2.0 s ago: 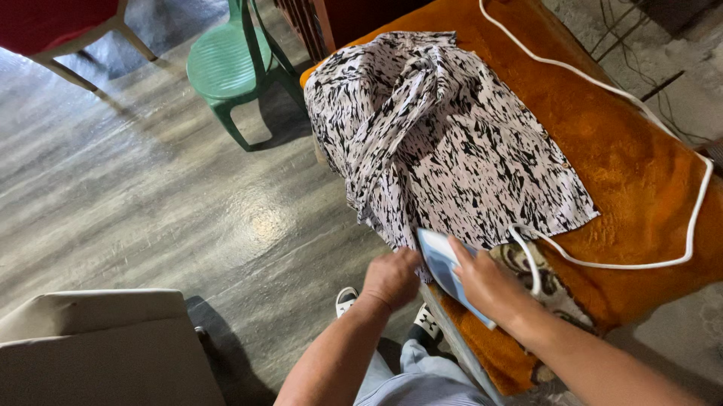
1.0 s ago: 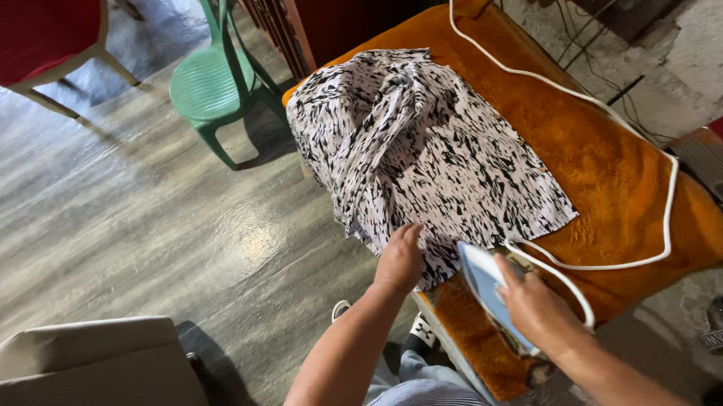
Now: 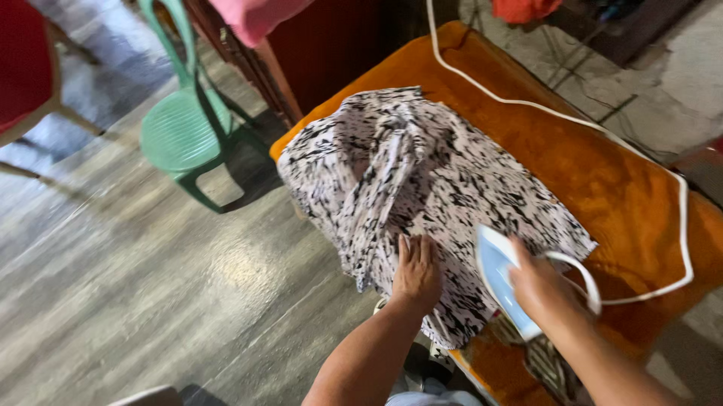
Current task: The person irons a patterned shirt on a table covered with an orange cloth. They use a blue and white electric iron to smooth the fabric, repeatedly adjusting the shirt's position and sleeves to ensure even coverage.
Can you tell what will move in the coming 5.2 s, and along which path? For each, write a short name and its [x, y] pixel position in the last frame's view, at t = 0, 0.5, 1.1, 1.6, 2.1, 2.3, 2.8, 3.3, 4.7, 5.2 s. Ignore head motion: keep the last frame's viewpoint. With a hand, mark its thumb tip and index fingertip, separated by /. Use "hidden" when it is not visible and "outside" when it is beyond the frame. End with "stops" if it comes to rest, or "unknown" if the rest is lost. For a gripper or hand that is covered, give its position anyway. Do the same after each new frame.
black and white patterned shirt: [420, 203] [420, 203] [425, 198] [387, 184] [378, 193] [386, 188] [380, 175] [419, 155] [441, 146] [442, 188]
blue and white electric iron: [508, 277] [642, 323] [626, 327] stops
left hand: [435, 268]/[430, 237] [504, 335]/[520, 289] [504, 271]/[500, 265] [412, 234]/[408, 235] [423, 243]/[421, 245] [424, 246]/[424, 241] [420, 210]/[412, 205] [350, 192]/[353, 175] [402, 268]/[399, 257] [427, 319]/[425, 313]
right hand: [517, 275]/[518, 243] [655, 309]/[690, 289] [531, 276]/[515, 242] [425, 208]/[417, 202] [417, 145]/[410, 142] [547, 90]/[541, 84] [447, 222]/[436, 205] [581, 75]/[560, 73] outside [629, 217]/[616, 208]

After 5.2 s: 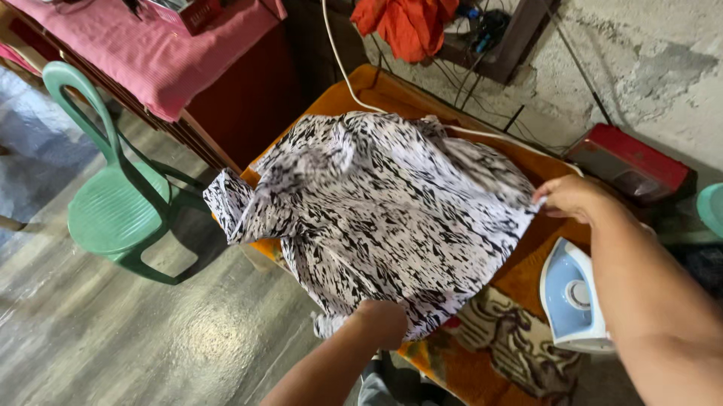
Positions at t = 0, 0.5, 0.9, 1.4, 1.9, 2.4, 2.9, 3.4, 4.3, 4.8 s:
black and white patterned shirt: [384, 214] [369, 217] [360, 216] [367, 196] [370, 211] [385, 216] [405, 221] [406, 222] [421, 228] [425, 224]
left hand: [396, 341]/[394, 336] [420, 234]/[418, 215] [420, 196]/[401, 185] [416, 151]/[397, 154] [410, 186]/[409, 181] [461, 299]/[450, 274] [492, 293]/[492, 281] [449, 351]/[442, 303] [417, 285]/[421, 271] [410, 222]/[411, 228]
right hand: [544, 208]/[532, 202] [479, 153]/[482, 148] [431, 150]/[439, 149] [418, 30]/[416, 10] [462, 140]/[465, 152] [501, 190]/[527, 165] [568, 158]/[570, 160] [515, 179]/[520, 193] [469, 330]/[471, 334] [393, 309]/[403, 290]

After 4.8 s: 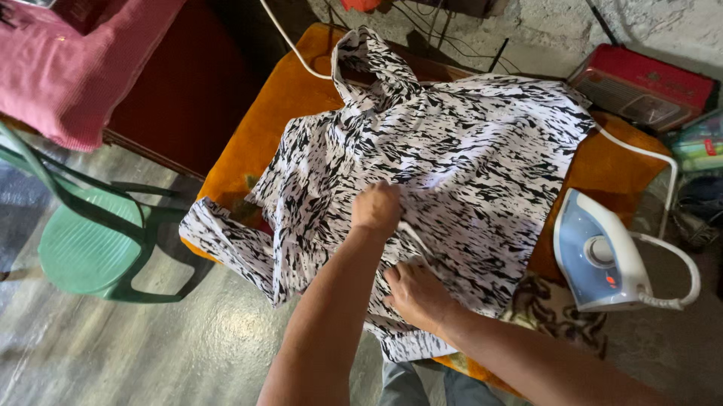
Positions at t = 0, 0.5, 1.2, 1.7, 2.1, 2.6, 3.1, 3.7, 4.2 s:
black and white patterned shirt: [407, 197] [406, 204] [396, 206] [392, 202] [394, 198] [391, 199] [395, 187] [404, 196] [405, 195]
left hand: [390, 198]/[393, 204] [372, 180]/[371, 168] [333, 147]/[330, 152] [357, 179]/[326, 161] [332, 187]/[315, 170] [318, 176]/[307, 158] [297, 192]/[291, 181] [340, 188]/[347, 182] [355, 159]/[354, 153]
right hand: [388, 299]/[395, 278] [394, 317]/[397, 313] [396, 133]/[396, 111] [397, 107]/[400, 102] [400, 111]/[404, 106] [398, 116]/[403, 103] [323, 247]/[323, 239] [351, 246]/[347, 235] [433, 212]/[431, 216]

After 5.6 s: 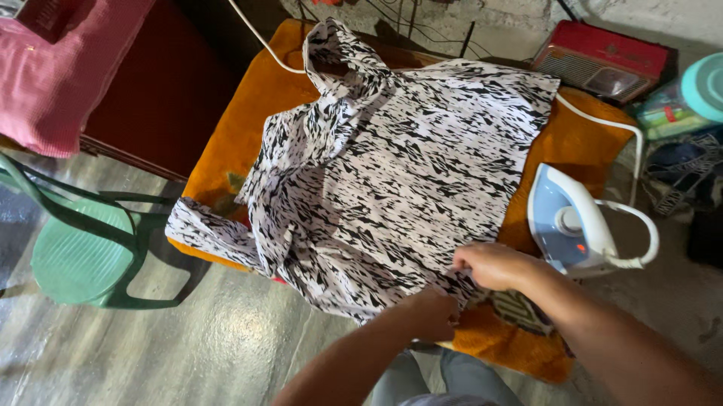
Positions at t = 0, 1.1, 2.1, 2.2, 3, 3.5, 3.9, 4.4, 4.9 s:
black and white patterned shirt: [390, 186] [393, 179] [378, 172] [380, 173] [381, 172] [376, 181] [376, 181] [378, 169] [370, 175]
blue and white electric iron: [568, 223] [450, 264] [406, 270] [380, 256] [402, 244] [467, 243] [473, 246] [452, 233] [443, 220]
left hand: [449, 334]/[454, 321] [343, 260]/[325, 243] [316, 232]/[313, 234] [316, 231]/[313, 236] [359, 222]/[351, 206] [429, 266]/[401, 225] [442, 272]/[395, 221] [374, 201]/[375, 188] [396, 145]/[402, 137]
right hand: [476, 268]/[465, 267] [456, 259]/[441, 231] [407, 266]/[391, 236] [385, 252]/[373, 224] [408, 237]/[399, 211] [468, 239]/[464, 207] [476, 246]/[471, 213] [454, 232]/[449, 203] [472, 180]/[475, 173]

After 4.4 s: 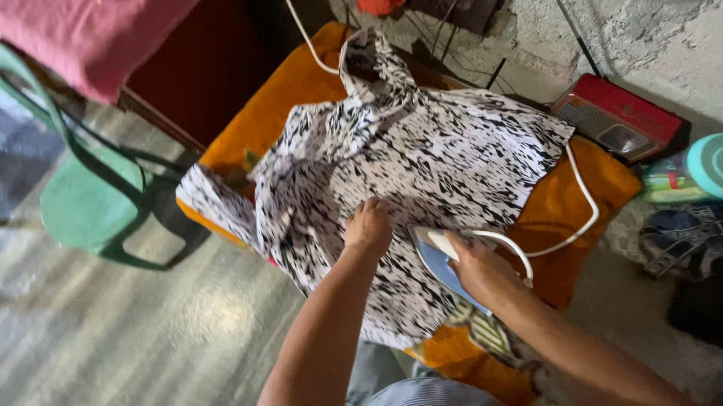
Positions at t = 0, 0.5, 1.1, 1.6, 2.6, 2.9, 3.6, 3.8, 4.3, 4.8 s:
black and white patterned shirt: [390, 189] [383, 197] [370, 191] [380, 196] [375, 193] stops
blue and white electric iron: [450, 264] [443, 250] [443, 250] [443, 250] [444, 207] [478, 224] [494, 241] [501, 219] [516, 227] [526, 203]
left hand: [380, 219]/[384, 207] [411, 169]/[419, 162] [441, 179]/[460, 158] [443, 159]/[449, 134] [394, 166]/[412, 142] [398, 184]/[434, 158] [452, 243]/[447, 208] [453, 246]/[450, 210] [464, 263]/[464, 226] [469, 268]/[469, 232]
right hand: [452, 262]/[453, 233] [478, 215]/[483, 209] [510, 170]/[514, 178] [537, 171]/[542, 169] [450, 217]/[444, 191] [483, 226]/[488, 199] [501, 239]/[511, 208] [512, 217]/[525, 189] [524, 222]/[540, 198] [536, 198]/[554, 173]

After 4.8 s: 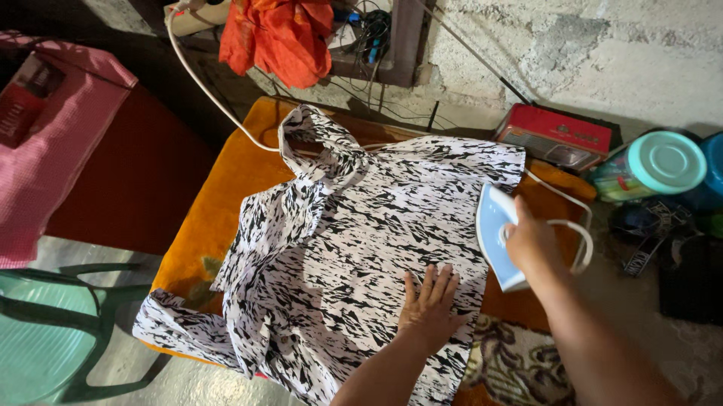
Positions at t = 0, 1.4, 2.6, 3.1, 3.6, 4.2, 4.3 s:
blue and white electric iron: [503, 235] [390, 252] [416, 244] [382, 226] [358, 236] [327, 267] [332, 276]
left hand: [467, 316]/[456, 275] [350, 201]/[370, 173] [346, 249]/[327, 217] [334, 247]/[318, 214] [278, 241]/[276, 212] [282, 310]/[291, 305] [275, 332]/[288, 327]
right hand: [510, 226]/[519, 198] [398, 259]/[384, 234] [419, 237]/[411, 207] [380, 218]/[368, 191] [357, 230]/[346, 204] [330, 262]/[317, 236] [337, 271]/[323, 245]

